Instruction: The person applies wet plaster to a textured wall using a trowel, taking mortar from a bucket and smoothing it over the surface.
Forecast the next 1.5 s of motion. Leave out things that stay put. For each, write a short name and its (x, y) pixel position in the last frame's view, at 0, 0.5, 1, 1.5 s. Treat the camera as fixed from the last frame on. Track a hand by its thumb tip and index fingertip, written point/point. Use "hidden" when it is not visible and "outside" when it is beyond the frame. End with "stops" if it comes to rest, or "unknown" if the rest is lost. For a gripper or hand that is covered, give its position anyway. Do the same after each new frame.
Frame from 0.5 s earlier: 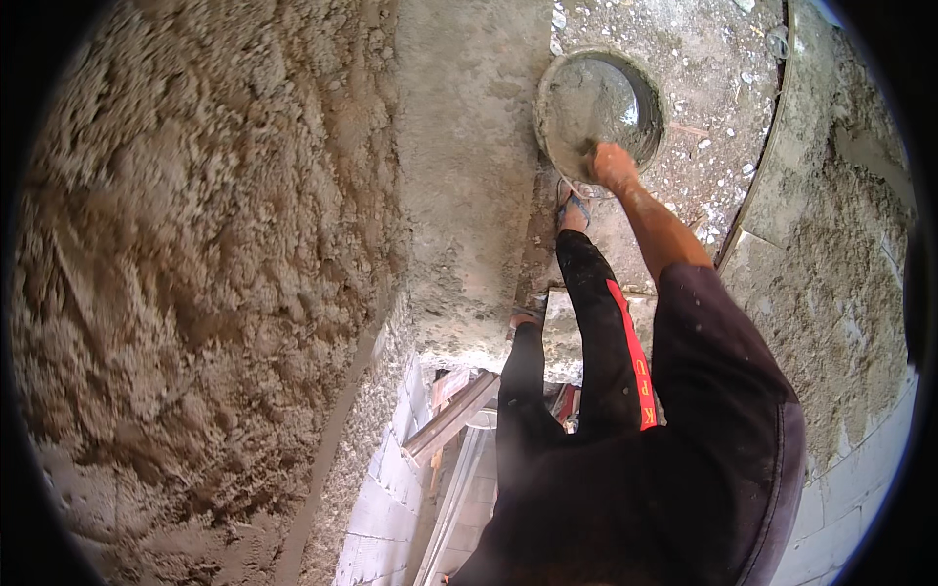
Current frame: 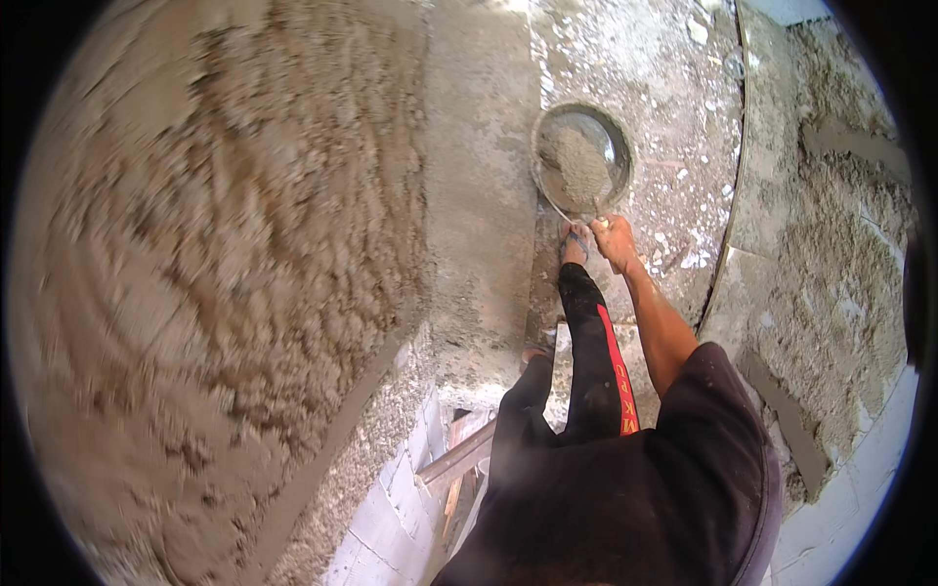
steel trowel with wooden handle: (585, 183) outside (283, 549) (215, 514)
right hand: (594, 223)/(597, 232) outside (319, 562)/(320, 554) (273, 535)/(274, 515)

